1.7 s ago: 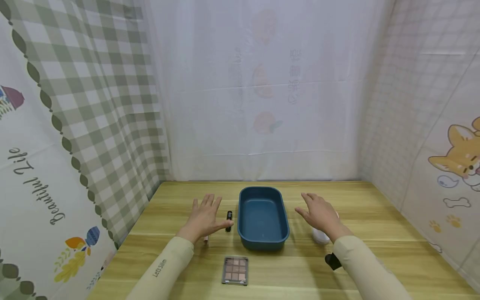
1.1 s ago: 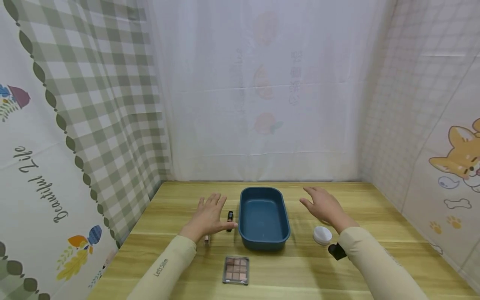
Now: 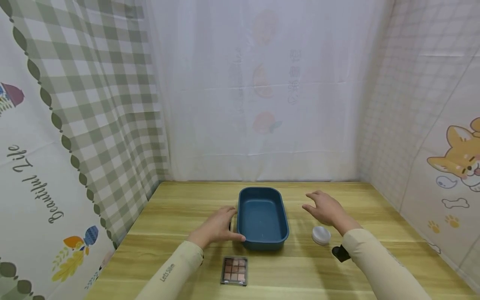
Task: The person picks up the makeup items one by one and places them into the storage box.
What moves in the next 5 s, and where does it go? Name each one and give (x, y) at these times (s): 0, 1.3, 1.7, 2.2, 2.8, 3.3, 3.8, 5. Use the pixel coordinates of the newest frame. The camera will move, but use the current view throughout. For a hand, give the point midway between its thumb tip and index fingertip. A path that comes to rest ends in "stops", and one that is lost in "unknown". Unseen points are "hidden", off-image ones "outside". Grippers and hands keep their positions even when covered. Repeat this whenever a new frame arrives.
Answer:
pink round powder puff: hidden (325, 214) (324, 214) (324, 215) (325, 209) (319, 201) (303, 196) (278, 199)
right hand: (311, 203) (335, 212) (334, 221) (333, 224) (335, 218) (329, 210) (311, 204) (285, 204)

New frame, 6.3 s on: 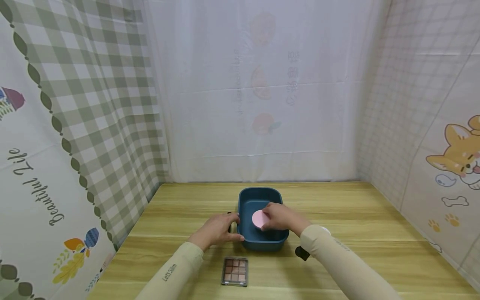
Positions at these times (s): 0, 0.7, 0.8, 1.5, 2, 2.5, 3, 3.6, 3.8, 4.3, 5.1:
pink round powder puff: (260, 218) (253, 229) (252, 228) (250, 232) stops
right hand: (267, 224) (260, 234) (261, 235) (260, 238) (258, 235) (260, 227) (265, 220) (280, 216) (287, 214) (306, 217) (325, 233)

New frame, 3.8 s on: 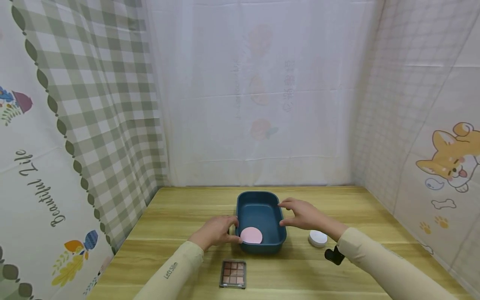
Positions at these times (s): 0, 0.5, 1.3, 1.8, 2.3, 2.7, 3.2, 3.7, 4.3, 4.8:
white round cosmetic jar: (318, 238) (318, 238) (318, 238) (318, 237) (317, 236) (315, 235) (312, 228) (309, 226) (305, 222) (299, 219)
right hand: (284, 216) (303, 219) (322, 235) (322, 240) (320, 239) (319, 237) (315, 231) (312, 228) (307, 222) (301, 221)

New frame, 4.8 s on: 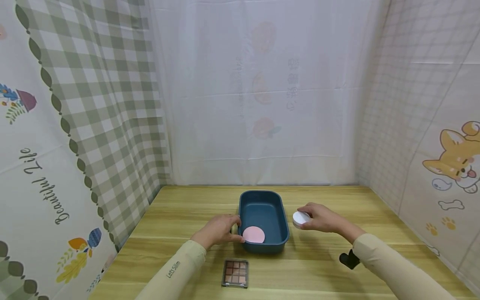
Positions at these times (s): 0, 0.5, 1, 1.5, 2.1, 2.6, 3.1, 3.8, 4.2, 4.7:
white round cosmetic jar: (302, 219) (293, 217) (289, 218) (280, 222) (273, 232) (272, 236) stops
right hand: (304, 221) (296, 219) (291, 220) (282, 224) (277, 235) (276, 240) (276, 238) (276, 231) (281, 230) (288, 231)

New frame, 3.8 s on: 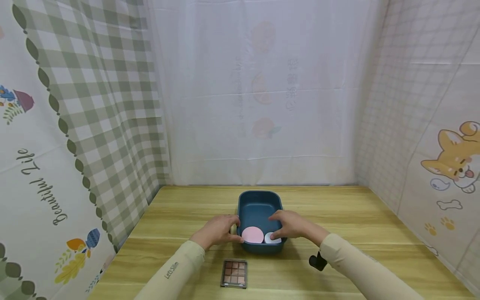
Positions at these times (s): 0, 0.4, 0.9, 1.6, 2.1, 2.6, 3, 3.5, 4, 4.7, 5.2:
square eyeshadow palette: (234, 273) (234, 273) (234, 273) (234, 273) (234, 273) (234, 273) (234, 273) (235, 274) (235, 273) (239, 266) (241, 253)
left hand: (245, 237) (246, 236) (245, 237) (245, 237) (240, 238) (231, 251) (235, 271) (238, 281) (238, 283) (240, 274) (243, 261)
right hand: (275, 231) (280, 230) (287, 232) stops

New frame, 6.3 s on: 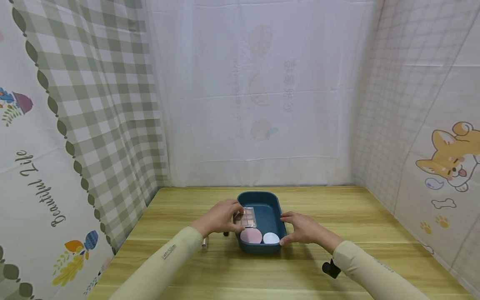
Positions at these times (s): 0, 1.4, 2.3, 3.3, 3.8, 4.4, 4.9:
left hand: (247, 224) (255, 221) (256, 224) (253, 214) (243, 209) (227, 214) (214, 219)

